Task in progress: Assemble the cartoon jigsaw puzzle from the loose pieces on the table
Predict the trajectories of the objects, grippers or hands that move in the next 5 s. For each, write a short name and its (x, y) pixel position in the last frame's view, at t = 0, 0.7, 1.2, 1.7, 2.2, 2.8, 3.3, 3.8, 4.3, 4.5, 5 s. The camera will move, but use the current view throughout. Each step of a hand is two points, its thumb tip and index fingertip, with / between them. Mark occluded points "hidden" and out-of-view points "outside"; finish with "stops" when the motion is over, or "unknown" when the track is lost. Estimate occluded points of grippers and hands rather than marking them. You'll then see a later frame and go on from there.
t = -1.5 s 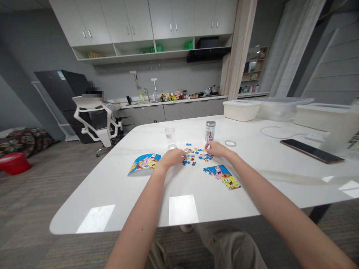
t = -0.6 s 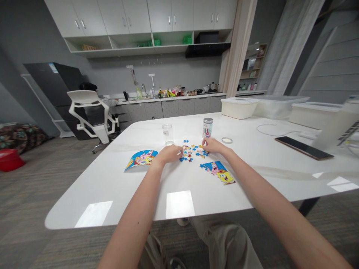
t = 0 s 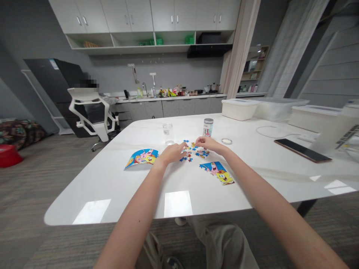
yellow jigsaw piece: (194, 144) (192, 142) (192, 144) (192, 146) (192, 147) (192, 147) (192, 147) (192, 146) (192, 147) (191, 146) (174, 150)
left hand: (185, 153)/(185, 146) (190, 149)/(188, 143) (190, 149)/(188, 143) (189, 149)/(189, 145) (190, 149)/(189, 147) (190, 150)/(189, 148) (190, 150)/(189, 148) (190, 150)/(189, 147) (192, 151)/(191, 146) (188, 148)/(187, 145) (172, 153)/(174, 151)

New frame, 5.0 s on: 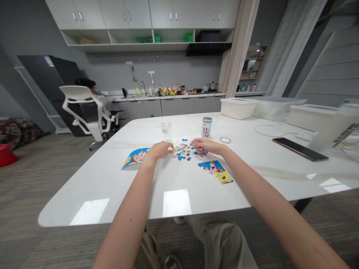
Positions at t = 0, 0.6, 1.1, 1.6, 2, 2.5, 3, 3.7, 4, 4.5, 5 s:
left hand: (171, 152)/(172, 150) (172, 152)/(173, 152) (179, 150)/(179, 149) (179, 149)/(178, 149) (179, 149)/(179, 148) (181, 148)/(181, 147) (180, 148)/(180, 147) (180, 149)/(180, 148) (180, 149)/(180, 148) (176, 148)/(177, 147) (171, 149)/(174, 151)
right hand: (192, 148)/(191, 146) (194, 146)/(191, 146) (187, 150)/(182, 151) (189, 151)/(183, 152) (188, 151)/(183, 152) (189, 146)/(182, 148) (193, 149)/(189, 149) (192, 153)/(191, 149) (195, 152)/(192, 152) (198, 147)/(193, 147) (196, 147)/(191, 147)

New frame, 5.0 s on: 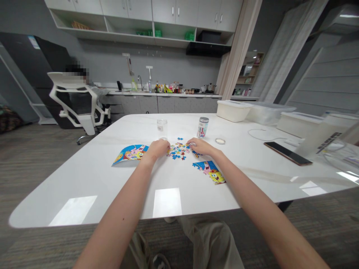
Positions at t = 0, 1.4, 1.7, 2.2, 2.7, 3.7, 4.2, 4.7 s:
left hand: (166, 148)/(169, 149) (169, 148)/(171, 150) (168, 148)/(165, 148) (170, 154)/(167, 151) (174, 152)/(172, 150) (174, 153)/(171, 150) (174, 153)/(172, 149) (173, 156)/(174, 154)
right hand: (191, 147)/(186, 146) (185, 141)/(182, 142) (194, 144)/(188, 144) (199, 152)/(196, 149) (199, 150)/(197, 148) (191, 150)/(188, 150) (186, 156)/(181, 159) (183, 156)/(184, 160)

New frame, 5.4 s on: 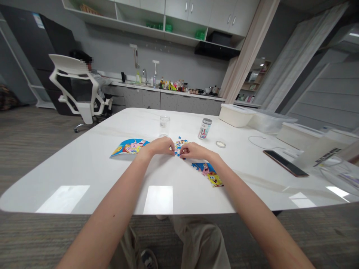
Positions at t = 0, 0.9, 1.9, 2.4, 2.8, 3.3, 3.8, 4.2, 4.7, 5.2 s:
left hand: (173, 154)/(173, 153) (171, 153)/(173, 153) (175, 152)/(177, 152) (167, 148)/(167, 149) (170, 148)/(170, 150) (173, 145)/(174, 146) (184, 155)/(184, 153) (181, 153)/(180, 152) (179, 152)/(179, 150) (183, 154)/(184, 153)
right hand: (182, 157)/(181, 157) (183, 156)/(181, 155) (192, 155)/(194, 154) (203, 153)/(201, 150) (200, 152)/(197, 151) (198, 148)/(193, 149) (196, 151)/(191, 151) (198, 149)/(192, 150) (189, 154)/(186, 153) (189, 154)/(187, 155)

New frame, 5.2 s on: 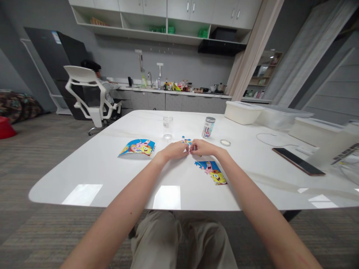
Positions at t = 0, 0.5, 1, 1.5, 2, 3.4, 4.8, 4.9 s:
pink jigsaw piece: (189, 149) (189, 147) (194, 147) (195, 147) (195, 148) (197, 157) (209, 167) (211, 162)
left hand: (186, 153)/(187, 152) (189, 149)/(188, 151) (196, 149)/(192, 151) (198, 150)/(193, 152) (195, 148)/(193, 152) (198, 162)/(194, 164) stops
right hand: (193, 153)/(191, 153) (191, 151)/(190, 152) (196, 157)/(196, 155) (199, 157)/(196, 155) (200, 155)/(195, 154) (202, 160)/(198, 159) (209, 163)/(210, 165) (210, 161)/(211, 161)

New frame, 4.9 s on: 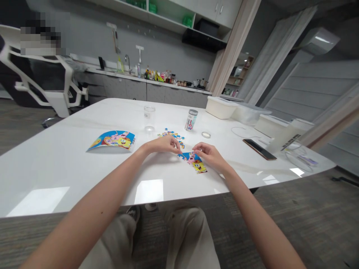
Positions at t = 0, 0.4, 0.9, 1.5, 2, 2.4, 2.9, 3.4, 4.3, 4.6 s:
pink jigsaw piece: (193, 153) (192, 156) (191, 159) (190, 158) (191, 163) (191, 167) stops
left hand: (182, 154)/(178, 154) (180, 153)/(177, 154) (181, 154)/(177, 155) (180, 150)/(176, 152) (192, 187)/(197, 175) (195, 188)/(197, 173) (194, 189)/(195, 173) stops
right hand: (192, 152)/(192, 152) (194, 156)/(192, 158) (193, 160)/(191, 161) (192, 157)/(191, 159) (202, 160)/(197, 161) (204, 166)/(196, 165) (204, 166)/(196, 164) (204, 166)/(196, 165) (198, 172)/(191, 168) (201, 166)/(195, 165)

